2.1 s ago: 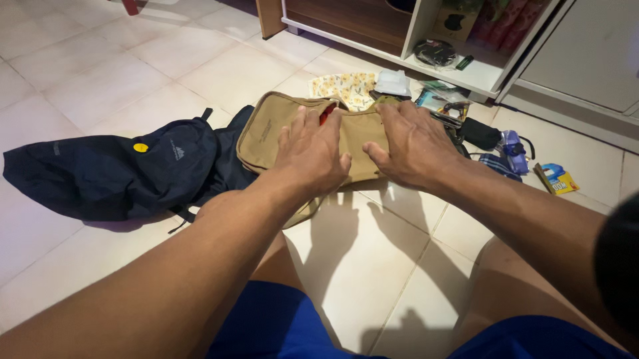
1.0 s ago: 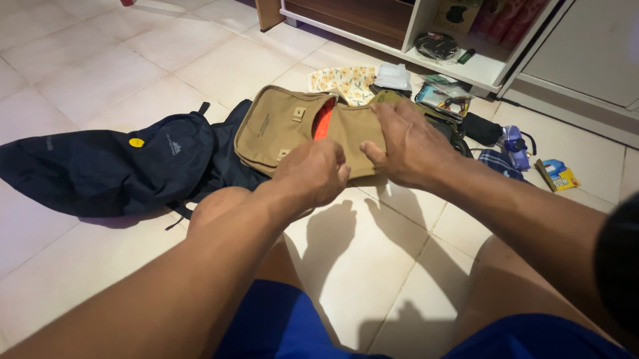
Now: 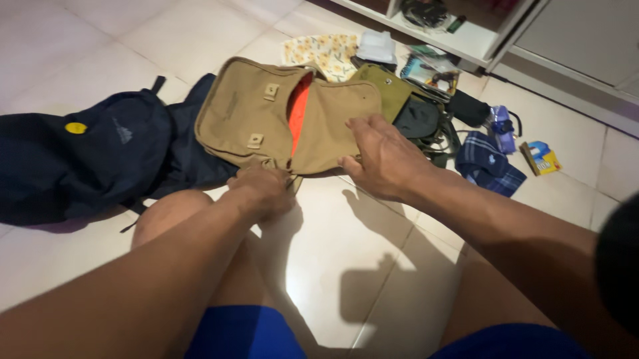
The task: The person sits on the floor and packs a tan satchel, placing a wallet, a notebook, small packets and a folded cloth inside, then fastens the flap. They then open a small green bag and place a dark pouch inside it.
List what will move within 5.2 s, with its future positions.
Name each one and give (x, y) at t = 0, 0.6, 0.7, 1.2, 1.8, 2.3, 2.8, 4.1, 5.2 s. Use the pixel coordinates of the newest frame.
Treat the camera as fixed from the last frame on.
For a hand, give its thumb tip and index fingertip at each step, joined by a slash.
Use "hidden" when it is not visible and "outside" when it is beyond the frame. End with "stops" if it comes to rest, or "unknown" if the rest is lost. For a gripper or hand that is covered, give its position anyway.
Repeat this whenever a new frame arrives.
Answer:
tan satchel with orange lining: (295, 120) (313, 123) (313, 131) (316, 186) (327, 132) (313, 178) (325, 171) (316, 154) (306, 191)
left hand: (289, 200)/(284, 182) (350, 159)/(359, 157) (359, 173)/(369, 172) (297, 119)/(280, 137) (240, 119)/(228, 117) (248, 160)/(259, 114) (266, 143)/(247, 159) (227, 103)/(246, 118) (291, 137)/(300, 144)
right hand: (344, 161)/(354, 124) (362, 135)/(348, 158) (353, 130)/(347, 150) (337, 161)/(317, 124) (419, 132)/(413, 101) (356, 181)/(381, 139) (384, 161)/(381, 156) (382, 137)/(387, 83) (326, 147)/(321, 132)

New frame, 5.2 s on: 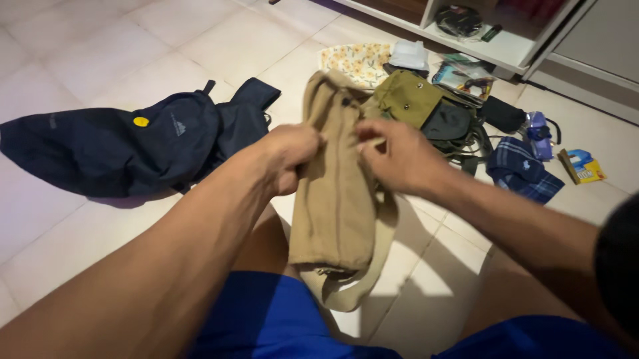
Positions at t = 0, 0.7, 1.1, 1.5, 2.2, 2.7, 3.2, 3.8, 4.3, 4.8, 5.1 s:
tan satchel with orange lining: (337, 189) (335, 186) (337, 202) (318, 169) (330, 162) (333, 148) (380, 143) (332, 175) (329, 190) (375, 159) (357, 166)
stack of light blue face masks: hidden hidden hidden hidden hidden (350, 148) (376, 183) (407, 120) (389, 181) (388, 197) (377, 186)
left hand: (322, 140)/(331, 147) (334, 138)/(334, 149) (339, 98)/(321, 109) (291, 63)/(285, 68) (326, 118)/(339, 103) (310, 96)/(314, 93) (364, 102)/(373, 88) (314, 127)/(311, 125) (327, 121)/(318, 126) (371, 112)/(366, 115) (352, 96)/(357, 104)
right hand: (357, 148)/(351, 134) (366, 110)/(370, 110) (346, 122)/(352, 116) (349, 214)/(352, 206) (347, 166)/(346, 158) (371, 165)/(363, 162) (363, 153)/(362, 152) (410, 93)/(398, 93) (371, 173)/(370, 182) (349, 147)/(359, 144) (351, 162)/(354, 166)

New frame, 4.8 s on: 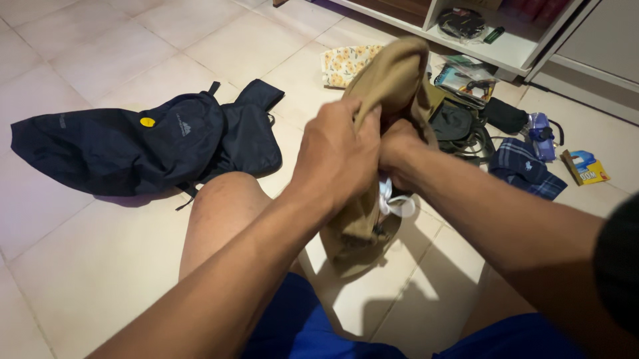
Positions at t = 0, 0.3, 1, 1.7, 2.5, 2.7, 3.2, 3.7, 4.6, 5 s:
tan satchel with orange lining: (377, 160) (360, 166) (337, 166) (335, 154) (340, 153) (341, 145) (353, 155) (356, 161) (349, 188) (336, 183)
stack of light blue face masks: (389, 197) (379, 186) (349, 166) (358, 147) stops
left hand: (373, 113)/(369, 116) (355, 97)/(361, 106) (327, 118)/(326, 120) (322, 189)/(311, 172) (331, 207)/(301, 164) (334, 201)/(313, 174) (333, 180)/(315, 155) (322, 178)/(309, 154) (334, 97)/(329, 113) (333, 101)/(306, 117)
right hand: (352, 148)/(363, 146) (354, 163)/(357, 167) (341, 206)/(353, 197) (331, 195)/(339, 193) (341, 210)/(340, 196) (340, 195)/(345, 189) (387, 119)/(396, 136) (391, 114)/(400, 134) (359, 148)/(367, 150) (355, 204)/(352, 195)

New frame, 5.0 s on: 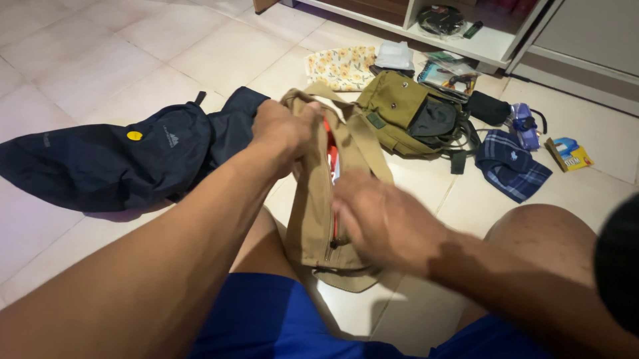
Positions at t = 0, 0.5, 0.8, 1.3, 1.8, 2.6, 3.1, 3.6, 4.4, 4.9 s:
tan satchel with orange lining: (324, 189) (365, 200) (354, 182) (352, 168) (358, 176) (350, 171) (367, 189) (346, 164) (335, 173) (338, 161)
stack of light blue face masks: (335, 175) (335, 175) (351, 201) (376, 158) hidden hidden hidden hidden hidden hidden
left hand: (319, 107)/(293, 124) (350, 192)/(336, 193) (335, 174)/(332, 173) (347, 167)/(337, 152) (352, 203)/(357, 150) (329, 175)/(301, 198) (390, 116)/(395, 135) (358, 192)/(315, 194) (306, 157)/(300, 153) (324, 164)/(322, 159)
right hand: (343, 210)/(340, 201) (367, 186)/(372, 183) (358, 207)/(368, 202) (356, 201)/(360, 192) (376, 142)/(375, 140) (370, 136)/(363, 146) (358, 70)/(347, 111) (395, 93)/(378, 105) (329, 183)/(327, 187) (324, 173)/(313, 170)

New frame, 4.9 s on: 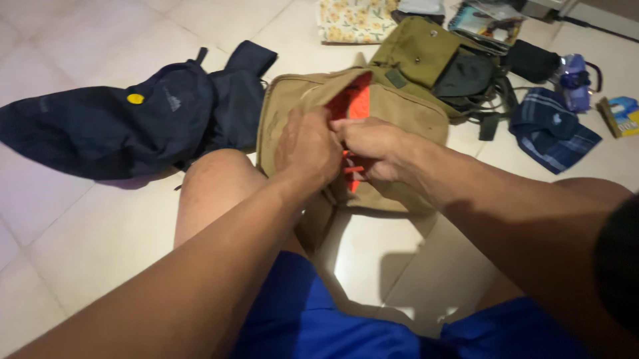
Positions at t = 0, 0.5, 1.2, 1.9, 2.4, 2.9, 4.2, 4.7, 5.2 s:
tan satchel with orange lining: (349, 125) (353, 138) (357, 141) (358, 144) (365, 136) (363, 115) stops
white plastic packet: (420, 6) (420, 6) (420, 6) (420, 6) (420, 6) (420, 6) (420, 0) outside (425, 1)
left hand: (332, 128)/(330, 122) (329, 127)/(328, 134) (347, 145)/(332, 138) (361, 143)/(341, 132) (379, 127)/(359, 116) (408, 33)/(388, 32) outside outside (375, 22)/(374, 54)
right hand: (333, 138)/(321, 134) (344, 150)/(325, 128) (356, 140)/(350, 130) (362, 134)/(360, 122) (386, 89)/(385, 81) (403, 16)/(406, 12) (428, 33)/(427, 27) (419, 25)/(415, 17) (399, 17)/(400, 8)

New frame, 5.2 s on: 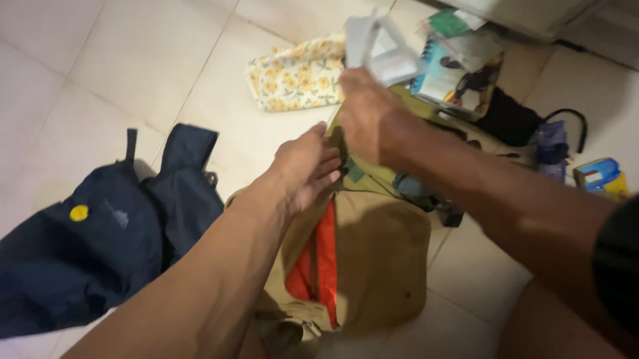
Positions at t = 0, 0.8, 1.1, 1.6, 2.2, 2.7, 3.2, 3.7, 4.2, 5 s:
tan satchel with orange lining: (329, 259) (327, 238) (343, 240) (343, 240) (343, 240) (343, 240) (326, 208) (346, 236) (351, 220) (351, 219)
white plastic packet: (381, 50) (322, 175) (319, 207) (319, 282) (336, 279) (362, 267) (356, 254) (341, 242) hidden hidden
left hand: (323, 122)/(331, 138) (313, 193)/(319, 198) (324, 272)/(334, 281) (290, 350)/(326, 314) (299, 321)/(292, 299) (292, 323)/(282, 306) (309, 297)/(305, 284) (320, 343)/(311, 330) (320, 337)/(313, 328) (327, 352)/(308, 310)
right hand: (350, 116)/(350, 89) (332, 223)/(335, 205) (298, 270)/(332, 259) (318, 313)/(305, 313) (329, 336)/(330, 314) (363, 299)/(369, 288) (364, 281)/(368, 274) (342, 270)/(344, 264) (324, 306)/(333, 319) (345, 346)/(337, 335)

